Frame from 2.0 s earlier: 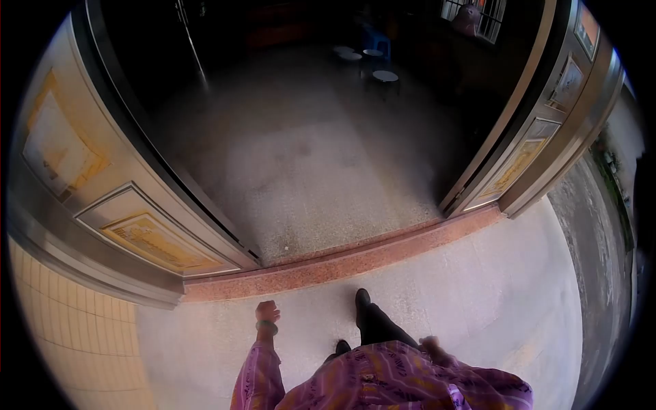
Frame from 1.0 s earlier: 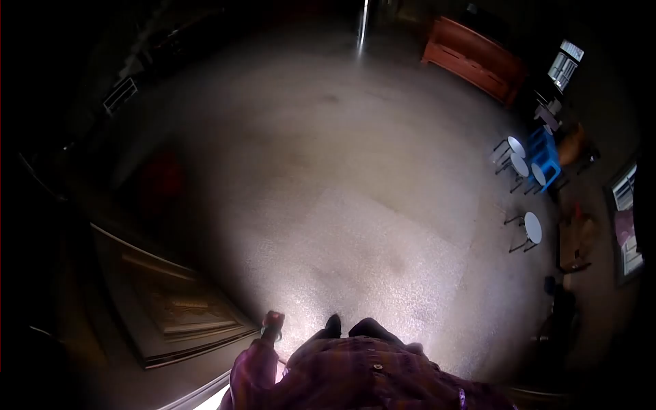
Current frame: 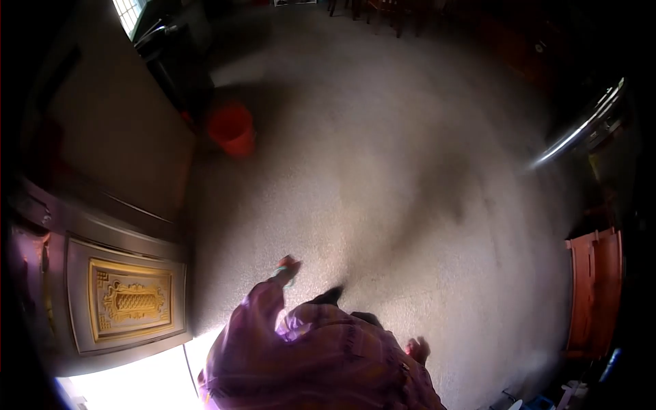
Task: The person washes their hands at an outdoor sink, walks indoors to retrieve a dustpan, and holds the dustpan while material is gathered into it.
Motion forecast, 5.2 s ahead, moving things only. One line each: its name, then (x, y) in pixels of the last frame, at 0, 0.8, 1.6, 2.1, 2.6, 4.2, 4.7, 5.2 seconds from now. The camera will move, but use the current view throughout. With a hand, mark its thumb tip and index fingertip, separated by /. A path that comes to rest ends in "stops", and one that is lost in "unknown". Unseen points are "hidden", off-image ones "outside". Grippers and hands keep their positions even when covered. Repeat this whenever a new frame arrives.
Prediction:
left hand: (300, 264)/(293, 263) (370, 203)/(365, 204) (479, 108)/(475, 107) (497, 85)/(493, 85) (516, 88)/(514, 87) (534, 76)/(532, 77) (542, 80)/(541, 79) (550, 82)/(549, 81)
right hand: (419, 339)/(417, 342) (503, 172)/(501, 173) (524, 150)/(523, 151) (536, 121)/(535, 124) (546, 119)/(544, 117) (554, 101)/(554, 101) (559, 99)/(559, 99) (563, 101)/(563, 101)

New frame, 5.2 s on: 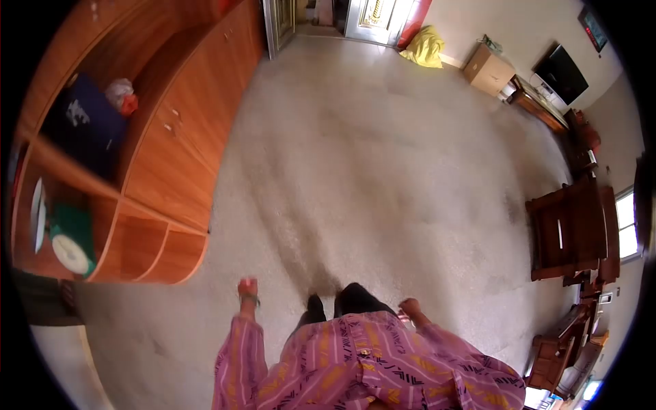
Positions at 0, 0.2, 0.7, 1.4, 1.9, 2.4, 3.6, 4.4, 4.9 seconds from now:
left hand: (255, 282)/(253, 285) (261, 177)/(259, 179) (267, 190)/(264, 196) (284, 43)/(282, 46) (278, 41)/(276, 43) outside outside outside outside
right hand: (397, 304)/(396, 307) (400, 286)/(403, 287) (364, 86)/(363, 88) (356, 51)/(356, 52) (341, 17)/(342, 19) (347, 6)/(348, 7) outside outside (347, 3)/(350, 5)

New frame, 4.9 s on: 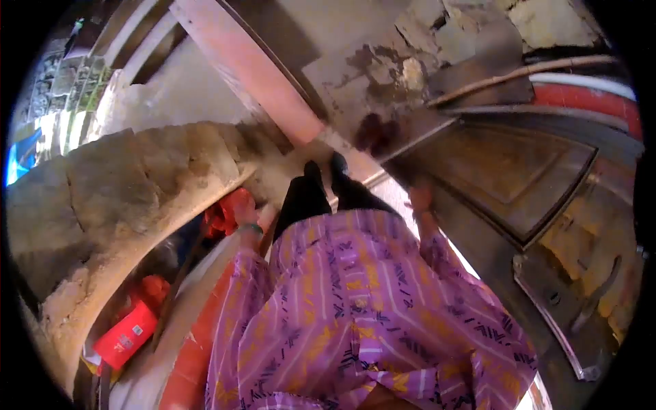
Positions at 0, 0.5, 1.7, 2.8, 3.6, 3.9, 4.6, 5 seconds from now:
left hand: (250, 197)/(249, 200) (200, 133)/(200, 133) (107, 107)/(111, 108) (155, 127)/(160, 131) (108, 166)/(111, 169) (104, 171)/(106, 173) (50, 163)/(51, 163) (43, 168)/(44, 168)
right hand: (402, 195)/(410, 192) (406, 168)/(408, 171) (274, 16)/(282, 15) (161, 17)/(163, 14) (79, 107)/(79, 106) (62, 131)/(62, 131) (58, 129)/(59, 127) (55, 124)/(57, 120)

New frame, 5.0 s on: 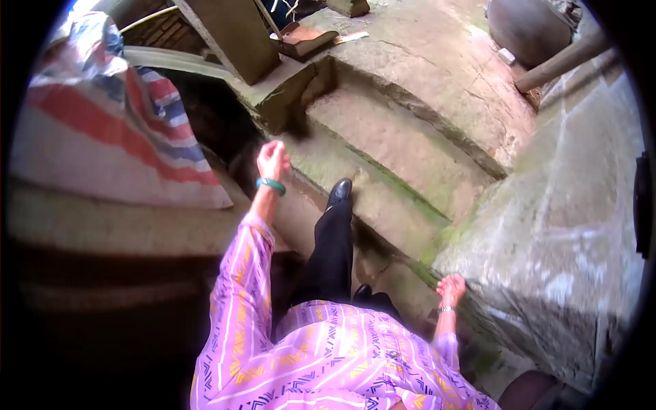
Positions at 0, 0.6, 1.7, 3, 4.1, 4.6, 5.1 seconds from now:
rusty long-handled metal dustpan: (304, 41) (304, 35) (369, 42) (370, 273) outside outside outside
left hand: (282, 143)/(280, 141) outside outside (358, 210)/(348, 218) outside outside outside
right hand: (448, 277)/(454, 273) (426, 218)/(427, 219) (419, 240)/(418, 243) (325, 398)/(322, 400) outside outside outside

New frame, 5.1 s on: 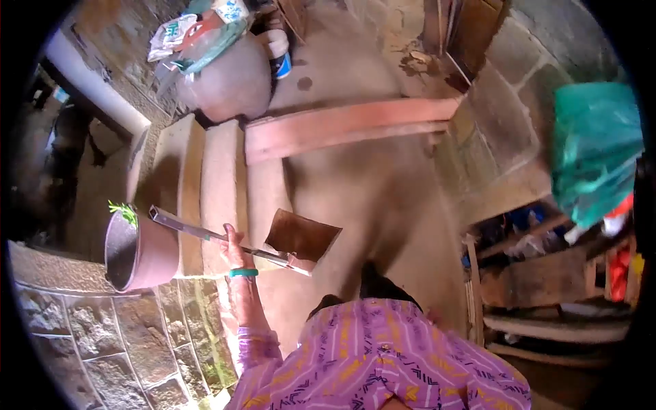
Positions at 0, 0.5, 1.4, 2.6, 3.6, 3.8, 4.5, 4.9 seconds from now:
rusty long-handled metal dustpan: (300, 241) (301, 149) (341, 38) (411, 19) (435, 32) stops
left hand: (227, 227)/(232, 230) (259, 130)/(264, 143) (288, 15)/(291, 25) (402, 12)/(400, 15) (425, 24)/(423, 25) stops
right hand: (425, 310)/(425, 312) (424, 178)/(425, 180) (445, 97)/(445, 98) (439, 78)/(441, 82) (437, 75)/(436, 80) (434, 75)/(434, 80) (430, 64)/(429, 69) (430, 60)/(428, 65)

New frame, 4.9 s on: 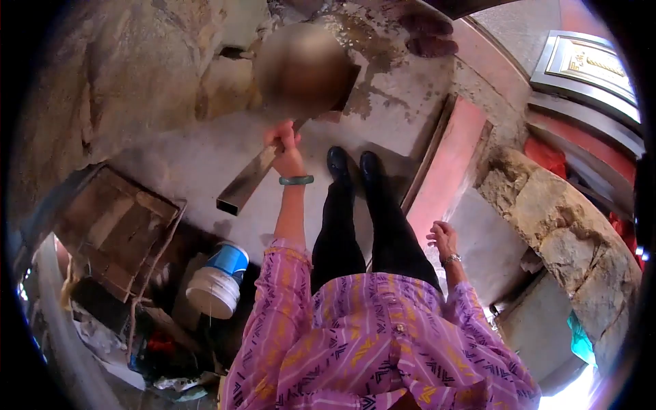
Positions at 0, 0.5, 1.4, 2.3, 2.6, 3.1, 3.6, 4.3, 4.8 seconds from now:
rusty long-handled metal dustpan: (320, 90) (328, 81) (324, 67) (316, 65) (314, 61) (313, 65) (313, 69) (316, 68) (319, 71)
pile of yellowish food scraps: (312, 41) (312, 41) (312, 41) (312, 41) (312, 41) (320, 78) (319, 82) (322, 72) (322, 72)
left hand: (287, 126)/(285, 128) (291, 121)/(288, 125) (302, 114)/(296, 115) (285, 106)/(285, 111) (284, 95)/(284, 102) (283, 100)/(284, 105) (284, 107)/(286, 111) stops
right hand: (436, 225)/(434, 223) (447, 128)/(441, 132) (340, 12)/(341, 2) (322, 21)/(318, 13) (320, 28)/(315, 23) (309, 49)/(299, 46) (313, 71)/(303, 69) (323, 32)/(316, 27) (323, 29)/(318, 24)

